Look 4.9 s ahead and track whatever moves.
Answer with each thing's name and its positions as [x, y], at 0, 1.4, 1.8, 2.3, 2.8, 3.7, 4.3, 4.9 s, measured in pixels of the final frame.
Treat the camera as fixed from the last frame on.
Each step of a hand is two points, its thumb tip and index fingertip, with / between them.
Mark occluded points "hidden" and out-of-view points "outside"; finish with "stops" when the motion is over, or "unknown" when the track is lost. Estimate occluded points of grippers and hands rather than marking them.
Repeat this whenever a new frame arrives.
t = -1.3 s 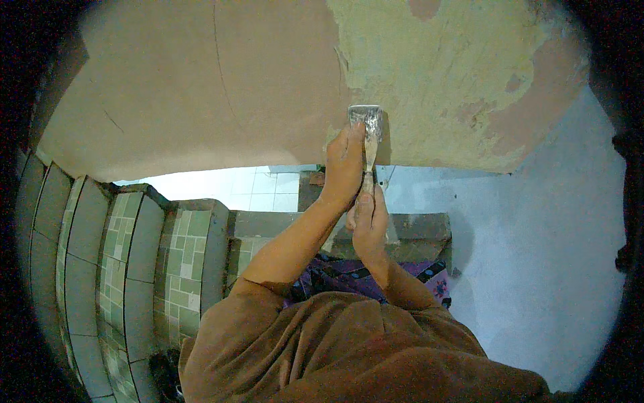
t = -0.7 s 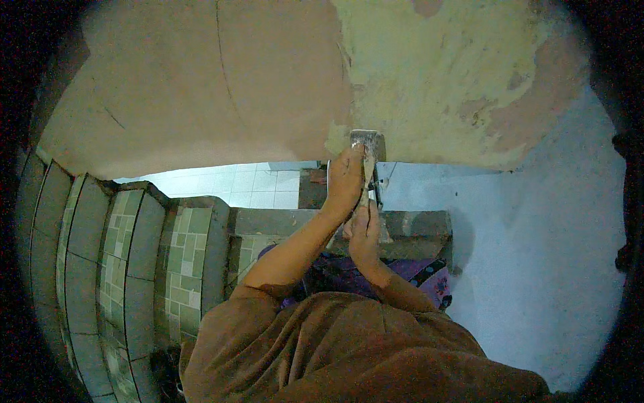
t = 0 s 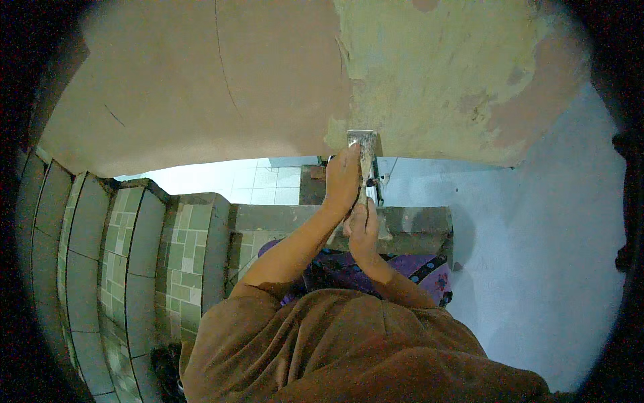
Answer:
metal paint scraper: [365, 171] [374, 108] [376, 111] [373, 110] [373, 106] [369, 110] [370, 94] [370, 78]
left hand: [356, 143]/[357, 162] [358, 74]/[367, 89] [361, 76]/[369, 98] [360, 74]/[369, 88] [358, 72]/[363, 90] [354, 67]/[362, 87] [355, 53]/[362, 72] [353, 37]/[361, 55]
right hand: [359, 203]/[351, 199] [364, 152]/[369, 136] [366, 155]/[366, 140] [363, 153]/[365, 137] [361, 152]/[363, 136] [357, 149]/[360, 130] [356, 140]/[354, 125] [355, 126]/[352, 115]

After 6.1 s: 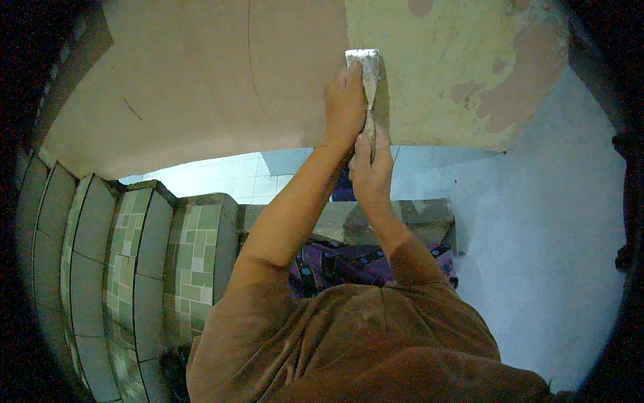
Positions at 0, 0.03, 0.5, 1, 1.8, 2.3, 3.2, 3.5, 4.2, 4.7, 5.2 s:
metal paint scraper: [370, 102] [370, 100] [370, 100] [371, 108] [370, 115] [365, 111] [397, 104] [415, 119] [409, 122] [422, 130] [423, 134]
left hand: [360, 63]/[362, 74] [358, 64]/[362, 77] [356, 69]/[364, 85] [359, 70]/[366, 93] [361, 74]/[365, 95] [357, 80]/[357, 98] [315, 60]/[323, 71] [312, 42]/[296, 16] [334, 47]/[328, 10] [329, 56]/[328, 22] [333, 69]/[335, 30]
right hand: [360, 130]/[362, 116] [359, 131]/[361, 117] [359, 138]/[361, 123] [361, 145]/[363, 131] [361, 149]/[362, 136] [350, 149]/[355, 136] [378, 146]/[389, 130] [411, 148]/[414, 131] [408, 143]/[406, 133] [420, 150]/[418, 140] [421, 153]/[424, 141]

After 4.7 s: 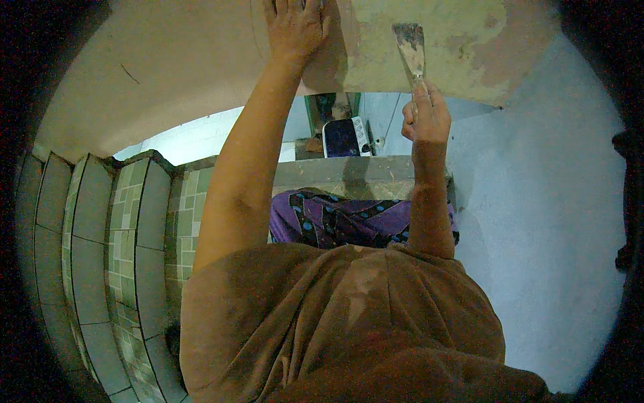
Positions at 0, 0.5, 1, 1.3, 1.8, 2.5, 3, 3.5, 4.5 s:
metal paint scraper: [416, 69] [417, 74] [403, 70] [401, 70] [398, 70] [378, 52] [377, 40] [374, 41] [373, 48]
left hand: [321, 5]/outside [326, 16]/outside [333, 13]/outside [330, 17]/outside [326, 19]/outside [316, 20]/outside [319, 21]/outside [320, 20]/outside [317, 27]/[304, 6]
right hand: [416, 86]/[412, 79] [416, 91]/[419, 83] [408, 87]/[408, 77] [407, 87]/[406, 76] [404, 91]/[407, 77] [381, 78]/[389, 55] [375, 67]/[385, 48] [378, 73]/[384, 53] [376, 72]/[382, 60]

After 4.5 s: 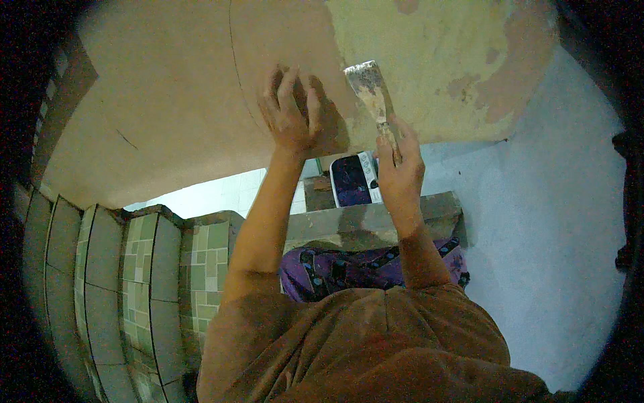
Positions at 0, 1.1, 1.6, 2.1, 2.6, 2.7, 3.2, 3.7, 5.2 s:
metal paint scraper: [378, 111] [366, 112] [366, 115] [365, 103] [363, 103] [363, 107] [362, 93] [361, 79] [353, 53]
left hand: [318, 91]/[302, 69] [356, 86]/[374, 105] [354, 84]/[374, 106] [353, 80]/[372, 95] [350, 79]/[369, 96] [352, 81]/[370, 97] [350, 70]/[370, 86] [348, 56]/[373, 80] [344, 27]/[366, 50]
right hand: [383, 140]/[388, 123] [362, 136]/[356, 137] [360, 134]/[354, 136] [360, 131]/[353, 133] [360, 130]/[353, 137] [356, 131]/[352, 136] [359, 118]/[352, 125] [357, 108]/[348, 114] [350, 73]/[342, 84]

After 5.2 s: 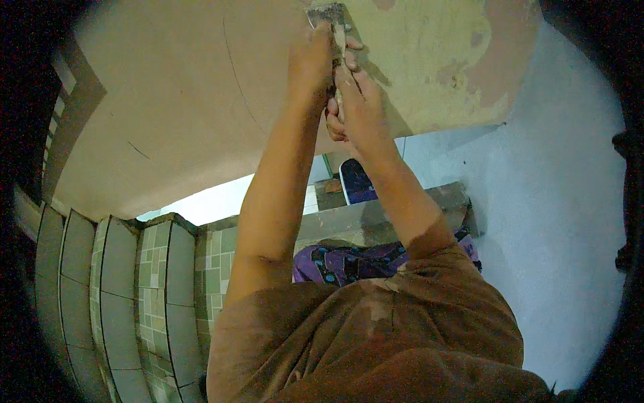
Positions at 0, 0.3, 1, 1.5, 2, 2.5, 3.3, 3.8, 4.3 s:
metal paint scraper: [340, 52] [340, 62] [341, 59] [336, 40] [335, 37] [338, 40] [349, 30] [362, 67] [425, 165]
left hand: [329, 29]/[353, 48] [325, 31]/[350, 47] [325, 27]/[350, 45] [322, 14]/[349, 35] [331, 9]/[351, 24] [324, 13]/[344, 24] [336, 5]/[351, 18] [351, 46]/[348, 53] [335, 73]/[331, 39]
right hand: [338, 71]/[332, 82] [338, 73]/[332, 84] [336, 72]/[331, 83] [335, 60]/[330, 74] [335, 55]/[329, 69] [336, 56]/[330, 71] [347, 47]/[343, 63] [362, 86]/[350, 89] [418, 189]/[415, 179]

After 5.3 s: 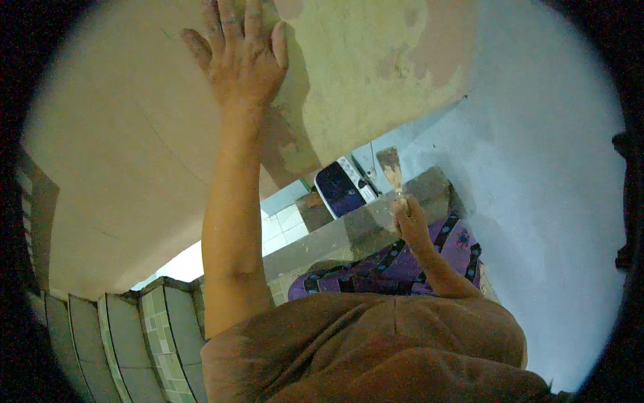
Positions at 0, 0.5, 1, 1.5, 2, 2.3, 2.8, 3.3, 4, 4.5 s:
metal paint scraper: [396, 182] [458, 221] [520, 283] [505, 267] [459, 236] [457, 234] [460, 234] [476, 146] [466, 4] outside
left hand: [275, 25]/outside [292, 17]/outside unknown
right hand: [393, 208]/[392, 203] [445, 237]/[450, 236] [505, 297]/[511, 294] [492, 287]/[497, 283] [457, 249]/[463, 243] [450, 253]/[452, 244] [456, 246]/[465, 237] [469, 169]/[485, 148] [467, 26]/[459, 6] outside

